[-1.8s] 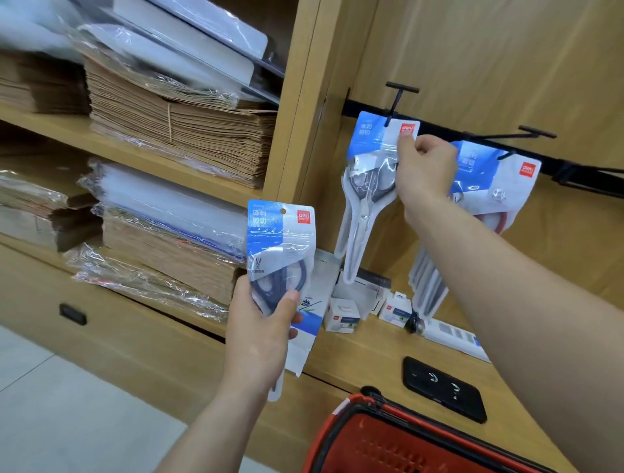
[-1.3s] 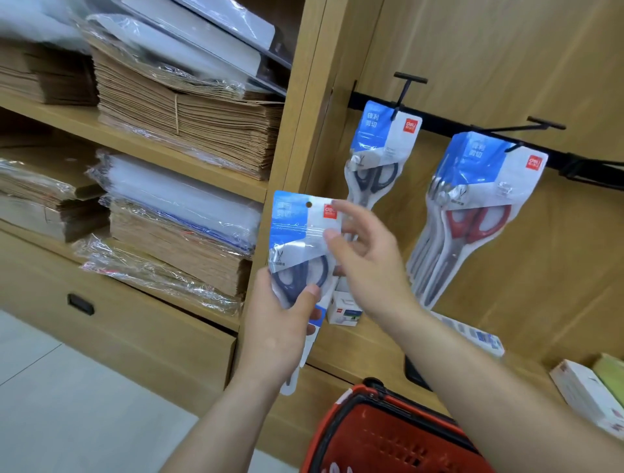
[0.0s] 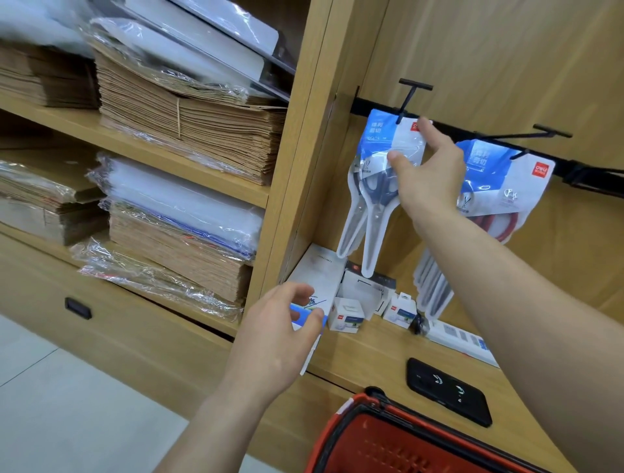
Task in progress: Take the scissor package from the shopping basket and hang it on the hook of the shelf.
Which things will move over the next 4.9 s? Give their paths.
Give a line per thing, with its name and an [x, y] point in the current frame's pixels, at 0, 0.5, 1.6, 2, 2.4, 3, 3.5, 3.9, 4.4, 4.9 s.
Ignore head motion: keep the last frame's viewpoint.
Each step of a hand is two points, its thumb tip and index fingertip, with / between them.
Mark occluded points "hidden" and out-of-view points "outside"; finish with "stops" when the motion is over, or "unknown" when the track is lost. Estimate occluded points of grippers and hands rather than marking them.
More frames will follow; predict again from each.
black-handled scissor package: [384, 180] [370, 199] stops
left hand: [316, 303]/[313, 284] [373, 378]/[365, 354] outside outside outside outside outside outside outside outside
right hand: [395, 148]/[424, 116] [405, 298]/[416, 271] outside outside outside outside outside outside outside outside/[548, 472]

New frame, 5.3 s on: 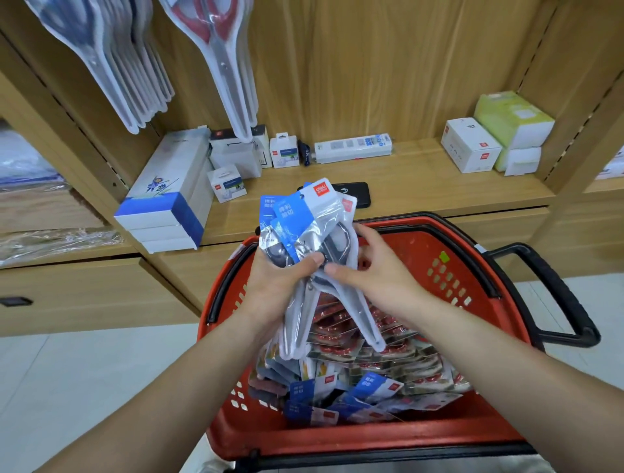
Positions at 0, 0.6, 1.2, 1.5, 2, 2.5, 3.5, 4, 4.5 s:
black-handled scissor package: [325, 249] [346, 234] [345, 220] [271, 163] outside outside outside outside outside
black-handled scissor package: hidden hidden hidden hidden outside outside outside [20, 86] [87, 148]
black-handled scissor package: [285, 256] [301, 254] [275, 229] [180, 191] outside outside outside [26, 166] [2, 176]
left hand: [319, 261]/[309, 239] [319, 249]/[289, 228] [290, 231]/[261, 205] [197, 186]/[164, 163] outside [13, 167]/outside [19, 165]/outside [42, 164]/[7, 147] [59, 164]/[39, 151]
right hand: [324, 264]/[340, 227] [337, 251]/[336, 242] [351, 226]/[360, 205] [291, 174]/[288, 101] outside outside [72, 2]/outside [38, 122]/[54, 111] [85, 122]/[101, 104]

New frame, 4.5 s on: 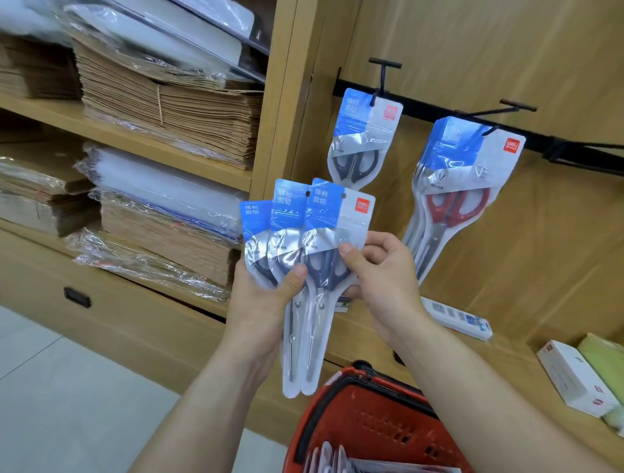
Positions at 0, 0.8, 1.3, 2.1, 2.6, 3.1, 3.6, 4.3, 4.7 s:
black-handled scissor package: [330, 261] [363, 158] [358, 159] hidden hidden hidden hidden hidden hidden
black-handled scissor package: [289, 249] [275, 243] [284, 249] [368, 173] [355, 157] [361, 153] [355, 147] hidden hidden
black-handled scissor package: [258, 249] [234, 239] [240, 244] [289, 257] [275, 252] [269, 247] [315, 253] [366, 157] [360, 155]
black-handled scissor package: [256, 252] [231, 239] [237, 246] [290, 260] [273, 253] [266, 247] [282, 251] [287, 254] [276, 248]
left hand: [309, 268]/[288, 244] [280, 253]/[250, 228] [289, 259]/[258, 232] [298, 257]/[291, 240] [283, 250]/[271, 231] [276, 250]/[264, 232] [322, 261]/[300, 244] [292, 261]/[283, 241] [276, 261]/[276, 235]
right hand: [341, 244]/[354, 234] [376, 133]/[407, 93] [367, 190]/[374, 160] [372, 154]/[405, 104] [362, 137]/[395, 97] [367, 146]/[392, 110] [318, 243]/[333, 210] [364, 136]/[393, 88] [360, 145]/[386, 106]

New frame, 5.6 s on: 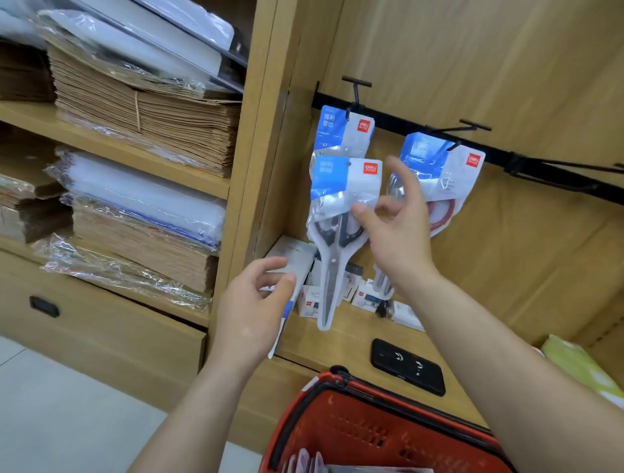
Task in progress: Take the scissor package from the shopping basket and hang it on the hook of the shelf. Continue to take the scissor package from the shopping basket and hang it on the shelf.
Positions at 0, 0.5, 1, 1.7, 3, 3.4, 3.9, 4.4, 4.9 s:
black-handled scissor package: [339, 224] [340, 170] [334, 164] [322, 169] stops
left hand: [291, 271]/[290, 257] [270, 271]/[257, 245] [277, 279]/[266, 255] outside/[378, 464] outside outside outside outside outside
right hand: [354, 204]/[380, 164] [352, 143]/[370, 107] [344, 174]/[364, 136] outside outside/[427, 466] outside outside outside outside

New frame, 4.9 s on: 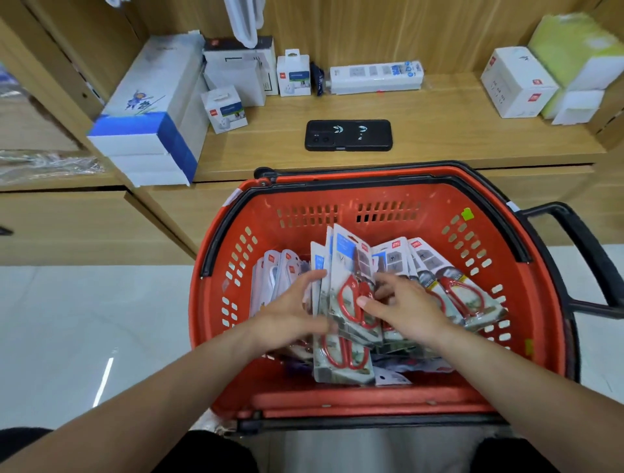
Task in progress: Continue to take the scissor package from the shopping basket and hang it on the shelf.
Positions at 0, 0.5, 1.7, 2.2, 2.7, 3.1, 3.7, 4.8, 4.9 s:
red-handled scissor blister pack: hidden [406, 277] [409, 283] hidden [564, 268] [437, 115] outside hidden hidden
red-handled scissor blister pack: [353, 285] [364, 315] [357, 297] hidden [378, 282] [156, 68] hidden hidden hidden
red-handled scissor blister pack: hidden [352, 254] [344, 207] [359, 165] [332, 88] outside outside [155, 31] [161, 46]
red-handled scissor blister pack: hidden hidden hidden hidden hidden hidden hidden [237, 229] [253, 230]
left hand: [342, 328]/[332, 270] [352, 304]/[336, 282] [331, 286]/[312, 249] [348, 284]/[313, 224] [340, 225]/[313, 185] [272, 121]/[230, 83] [204, 42]/[171, 17] [243, 82]/[222, 60] [241, 84]/[227, 64]
right hand: [357, 299]/[367, 278] [369, 302]/[378, 280] [382, 284]/[372, 268] [382, 329]/[397, 258] [389, 277]/[407, 235] [445, 169]/[438, 167] outside [296, 168]/[311, 146] [302, 151]/[324, 147]

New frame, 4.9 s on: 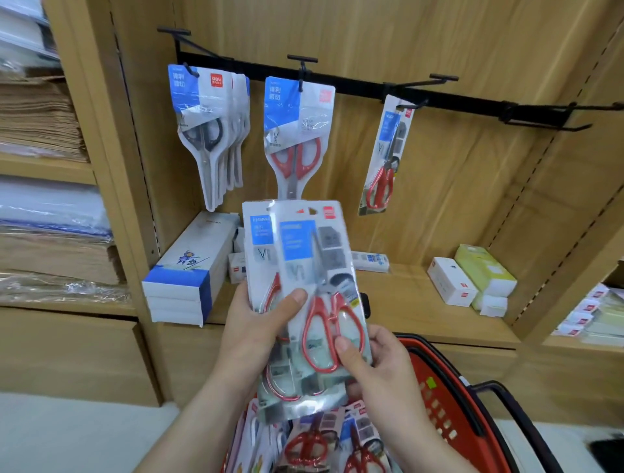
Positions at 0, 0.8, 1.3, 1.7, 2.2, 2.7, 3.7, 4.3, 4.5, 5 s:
red-handled scissor blister pack: [322, 291] [425, 168] [410, 166] [407, 159] stops
red-handled scissor blister pack: [261, 268] [289, 265] [290, 261] [300, 273] [309, 284] [307, 297] [425, 202] [419, 163] [409, 162] [409, 162]
red-handled scissor blister pack: [293, 390] [292, 374] [293, 369] [299, 381] [313, 387] [303, 396] [293, 322] [297, 319] [297, 320] [305, 330]
left hand: [307, 299]/[290, 276] [303, 299]/[281, 270] [303, 294]/[280, 267] [312, 304]/[291, 280] [317, 308]/[296, 286] [317, 311]/[298, 293] [306, 305]/[286, 280] [307, 302]/[288, 279] [309, 305]/[290, 283] [312, 311]/[297, 290]
right hand: [331, 337]/[340, 332] [435, 204]/[436, 209] [421, 191]/[428, 198] [337, 313]/[336, 310] [332, 352]/[331, 337] [326, 330]/[332, 331] [412, 266]/[422, 253] [417, 219]/[437, 213] [386, 284]/[390, 279] [322, 359]/[326, 348]

